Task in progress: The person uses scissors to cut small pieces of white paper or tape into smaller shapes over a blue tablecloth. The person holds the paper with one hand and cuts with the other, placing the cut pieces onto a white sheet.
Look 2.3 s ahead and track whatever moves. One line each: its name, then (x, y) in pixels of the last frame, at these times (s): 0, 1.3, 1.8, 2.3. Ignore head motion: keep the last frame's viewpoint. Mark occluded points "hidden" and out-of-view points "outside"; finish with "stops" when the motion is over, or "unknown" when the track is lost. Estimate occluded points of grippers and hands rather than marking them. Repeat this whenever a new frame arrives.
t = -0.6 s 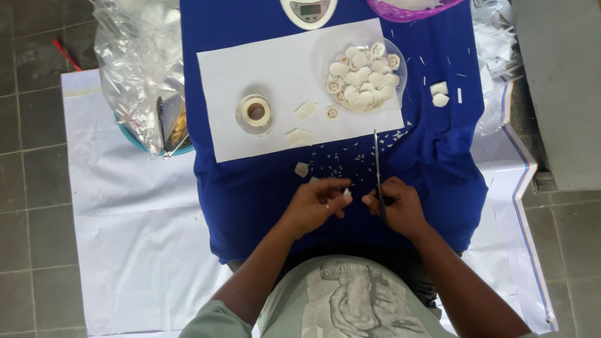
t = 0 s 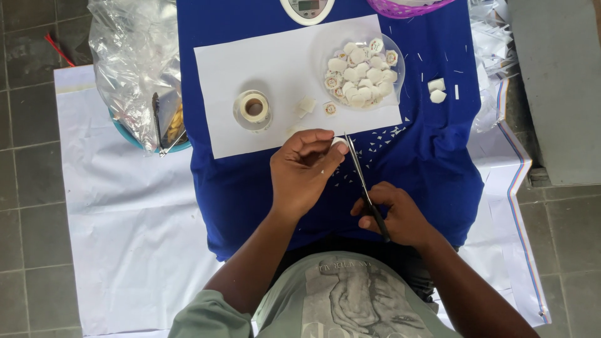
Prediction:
small white paper piece: (339, 144) (342, 142) (344, 147) (349, 152)

